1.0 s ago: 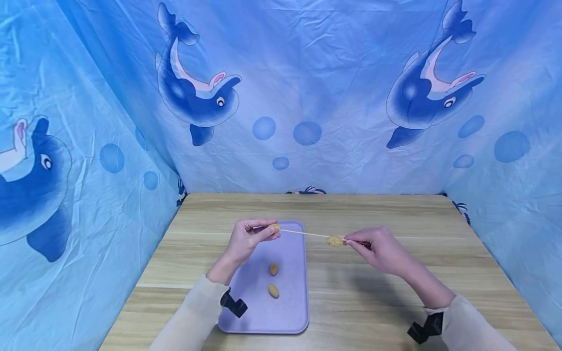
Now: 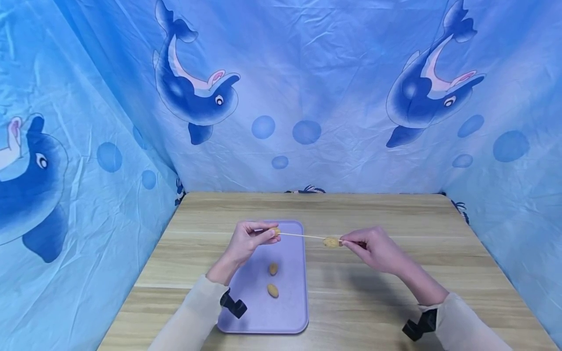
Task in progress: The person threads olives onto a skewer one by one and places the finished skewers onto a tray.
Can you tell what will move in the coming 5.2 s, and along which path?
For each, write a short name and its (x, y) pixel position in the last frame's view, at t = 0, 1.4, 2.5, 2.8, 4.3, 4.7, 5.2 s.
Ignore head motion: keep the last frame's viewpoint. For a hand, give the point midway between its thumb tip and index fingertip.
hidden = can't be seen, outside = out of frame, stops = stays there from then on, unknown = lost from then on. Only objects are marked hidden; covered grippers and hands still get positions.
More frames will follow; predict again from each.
thin wooden skewer: (314, 237) (312, 232) (303, 227) (303, 228) (295, 229) stops
yellow-green olive: (332, 242) (331, 238) (321, 234) (321, 234) (313, 235) stops
yellow-green olive: (275, 231) (273, 225) (284, 226) (284, 227) (287, 230) stops
left hand: (271, 231) (270, 226) (281, 227) (282, 227) (285, 230) stops
right hand: (338, 247) (336, 245) (326, 240) (324, 240) (316, 242) stops

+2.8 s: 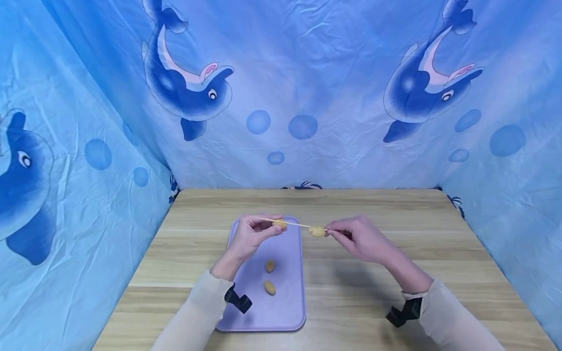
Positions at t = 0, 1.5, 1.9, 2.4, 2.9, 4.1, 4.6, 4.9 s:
yellow-green olive: (280, 224) (283, 227) (285, 229) (287, 228) (291, 228) (303, 230) stops
yellow-green olive: (270, 265) (270, 265) (270, 265) (270, 265) (270, 265) (270, 261) (271, 239) (271, 230)
left hand: (278, 224) (281, 228) (282, 230) (284, 230) (280, 231) (269, 264) (269, 242) (269, 233)
right hand: (321, 237) (313, 239) (311, 240) (313, 239) (317, 239) (329, 241) stops

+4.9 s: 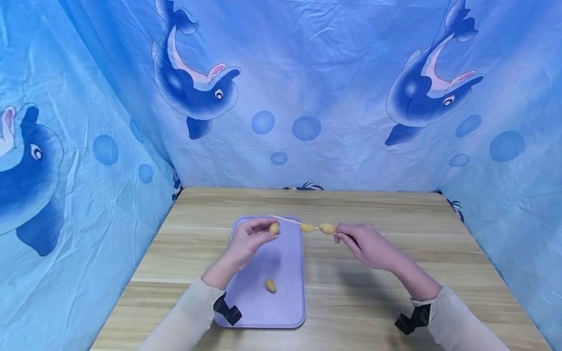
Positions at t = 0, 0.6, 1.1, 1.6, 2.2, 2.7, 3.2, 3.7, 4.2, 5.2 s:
yellow-green olive: (274, 228) (265, 218) (266, 220) (268, 221) (265, 220) (265, 224) (266, 224) (266, 225) (268, 226) (272, 229)
left hand: (271, 231) (261, 218) (263, 218) (265, 219) (258, 218) (260, 226) (261, 227) (261, 226) (265, 230) (270, 233)

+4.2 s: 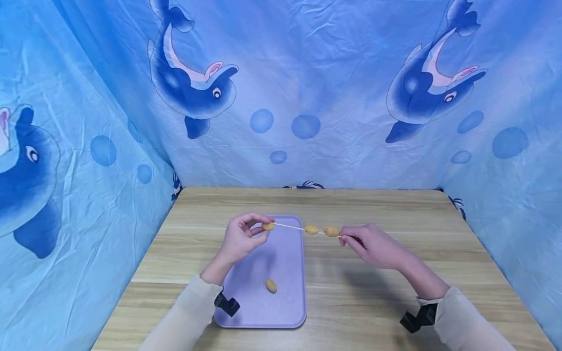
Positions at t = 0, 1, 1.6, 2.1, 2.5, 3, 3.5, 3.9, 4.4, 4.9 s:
yellow-green olive: (268, 226) (272, 229) (275, 231) (275, 233) (276, 233) (278, 234) (280, 232) stops
left hand: (264, 230) (270, 233) (273, 236) (272, 236) (274, 237) (275, 237) (279, 238) (279, 235) stops

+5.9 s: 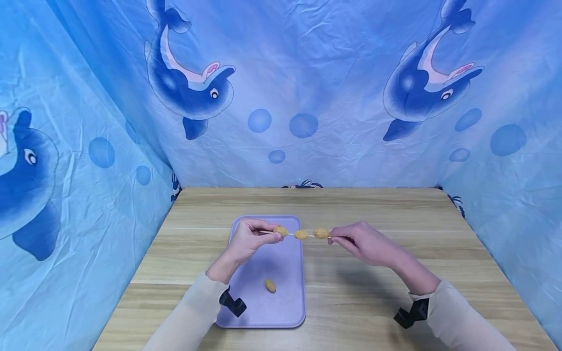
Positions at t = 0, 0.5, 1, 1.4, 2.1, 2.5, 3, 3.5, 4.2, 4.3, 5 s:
yellow-green olive: (281, 231) (282, 233) (283, 235) (282, 235) (285, 233) (283, 231) (289, 228) stops
yellow-green olive: (270, 286) (270, 286) (270, 286) (270, 286) (270, 286) (270, 286) (270, 286) (270, 282) (263, 224) stops
left hand: (275, 234) (277, 236) (278, 238) (277, 239) (281, 236) (279, 235) (269, 260) (267, 284) (259, 225) stops

